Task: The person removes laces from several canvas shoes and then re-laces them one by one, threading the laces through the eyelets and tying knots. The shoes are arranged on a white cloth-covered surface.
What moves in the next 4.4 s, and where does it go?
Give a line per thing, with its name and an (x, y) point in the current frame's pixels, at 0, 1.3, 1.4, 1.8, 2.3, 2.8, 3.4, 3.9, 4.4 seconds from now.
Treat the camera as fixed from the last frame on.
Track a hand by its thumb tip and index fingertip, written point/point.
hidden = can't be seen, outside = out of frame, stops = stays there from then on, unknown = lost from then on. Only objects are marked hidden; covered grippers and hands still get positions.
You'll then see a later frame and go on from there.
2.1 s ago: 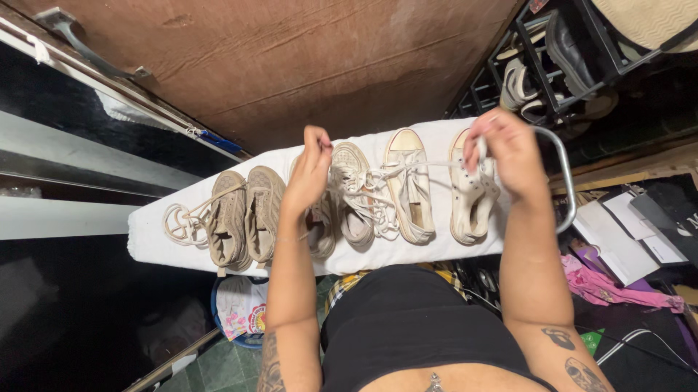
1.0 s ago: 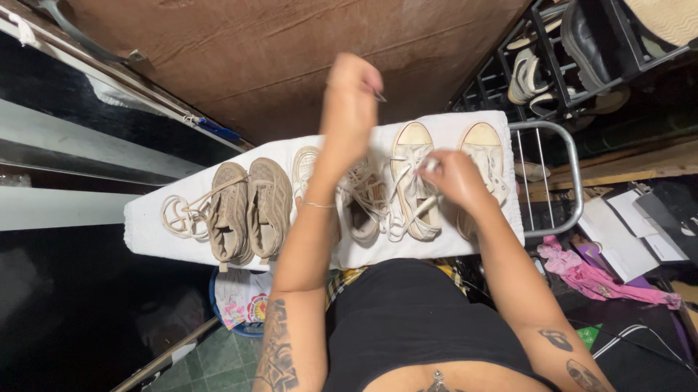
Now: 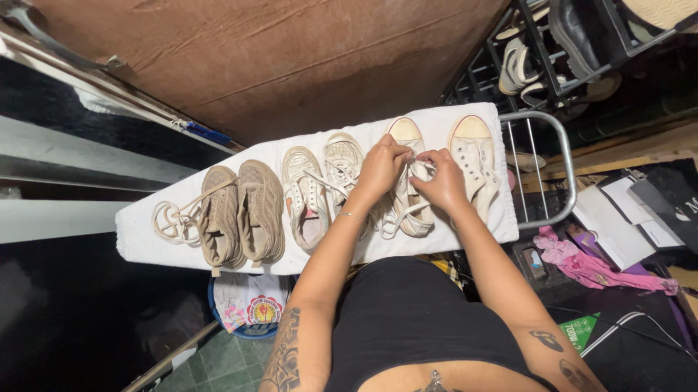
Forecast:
white flat shoelace: (413, 172) (421, 170) (422, 168) (438, 158) (457, 169) (439, 154) (422, 129) (427, 145) (436, 158)
left hand: (409, 157)/(409, 154) (416, 165)/(412, 161) (416, 165)/(413, 159) (428, 159)/(424, 149) (478, 134)/(488, 127) (429, 130)/(436, 127) (337, 114)/(344, 110) (356, 130)/(365, 123) (427, 156)/(422, 150)
right hand: (413, 178)/(419, 163) (425, 162)/(423, 159) (424, 161)/(424, 158) (458, 142)/(459, 139) (442, 161)/(439, 152) (457, 146)/(453, 149) (484, 144)/(484, 145) (482, 154)/(494, 134) (449, 150)/(449, 143)

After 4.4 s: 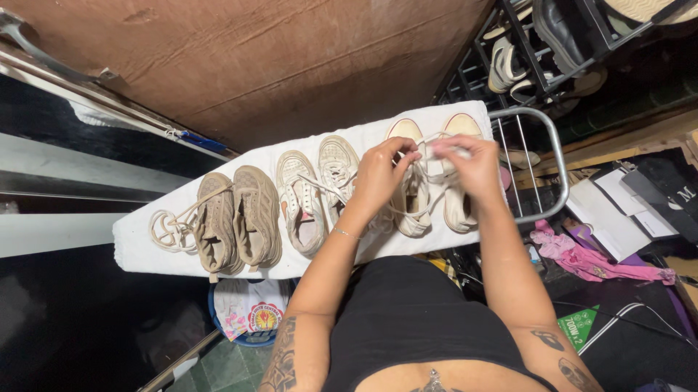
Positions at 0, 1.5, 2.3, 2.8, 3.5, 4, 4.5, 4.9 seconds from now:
white flat shoelace: (425, 158) (409, 162) (464, 154) (447, 187) (450, 145) (386, 170) (405, 166) (412, 166)
left hand: (416, 156)/(411, 151) (390, 156)/(388, 158) (385, 172)/(384, 169) (392, 167)/(395, 154) (434, 173)/(438, 155) (369, 115)/(367, 117) (390, 165)/(398, 159) (404, 162)/(402, 160)
right hand: (438, 149)/(437, 143) (404, 164)/(405, 157) (612, 125)/(589, 135) (541, 121)/(525, 128) (498, 132)/(486, 133) (431, 153)/(425, 155) (414, 173)/(418, 169) (420, 169)/(421, 167)

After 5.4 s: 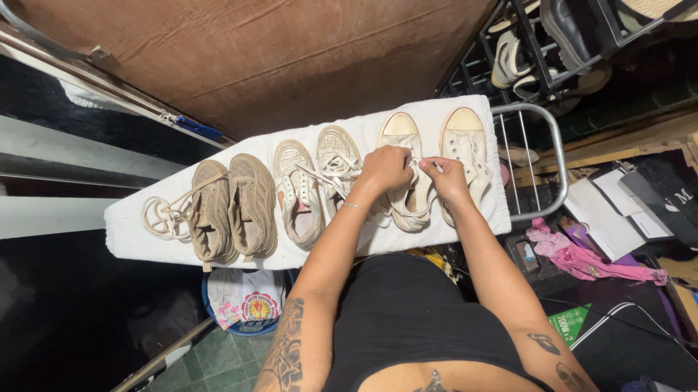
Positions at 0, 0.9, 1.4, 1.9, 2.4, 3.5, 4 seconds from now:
white flat shoelace: (416, 164) (420, 166) (428, 154) (466, 153) (452, 133) (433, 150) (444, 156)
left hand: (408, 169)/(404, 167) (410, 159)/(407, 158) (421, 152)/(421, 147) (454, 143)/(460, 136) (455, 131)/(461, 120) (433, 152)/(430, 144) (412, 155)/(413, 148)
right hand: (420, 164)/(419, 163) (425, 161)/(421, 163) (436, 150)/(437, 147) (507, 139)/(507, 115) (444, 156)/(442, 145) (443, 143)/(442, 143) (483, 141)/(486, 127)

